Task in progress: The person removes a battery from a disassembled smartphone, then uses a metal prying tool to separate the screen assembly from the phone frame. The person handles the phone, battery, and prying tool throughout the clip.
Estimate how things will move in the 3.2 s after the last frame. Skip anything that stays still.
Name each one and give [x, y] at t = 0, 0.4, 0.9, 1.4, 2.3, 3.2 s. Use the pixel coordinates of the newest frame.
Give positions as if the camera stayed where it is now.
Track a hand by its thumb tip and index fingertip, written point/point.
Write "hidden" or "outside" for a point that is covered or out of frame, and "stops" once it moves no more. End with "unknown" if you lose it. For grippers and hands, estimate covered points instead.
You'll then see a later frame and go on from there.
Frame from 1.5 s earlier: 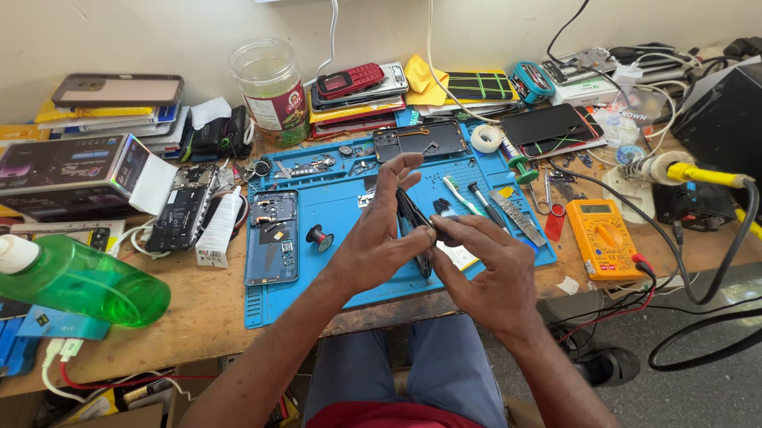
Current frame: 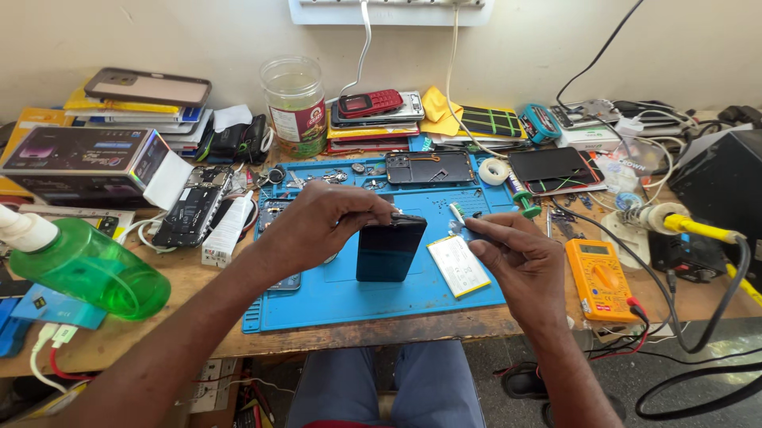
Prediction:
black smartphone screen and frame: [388, 248] [378, 257] [369, 257] [373, 255] [376, 249] [376, 240]
thin metal prying tool: [486, 238] [417, 226] [390, 233] [398, 233] [401, 226] [403, 212]
left hand: [380, 220]/[390, 214] [361, 246]/[374, 238] [354, 237]/[369, 234] [358, 235]/[364, 237] [371, 246]/[358, 226] [370, 231]/[352, 216]
right hand: [471, 247]/[472, 219] [436, 234]/[424, 216] [416, 244]/[397, 231] [427, 256]/[420, 241] [412, 233]/[410, 222] [412, 217]/[409, 204]

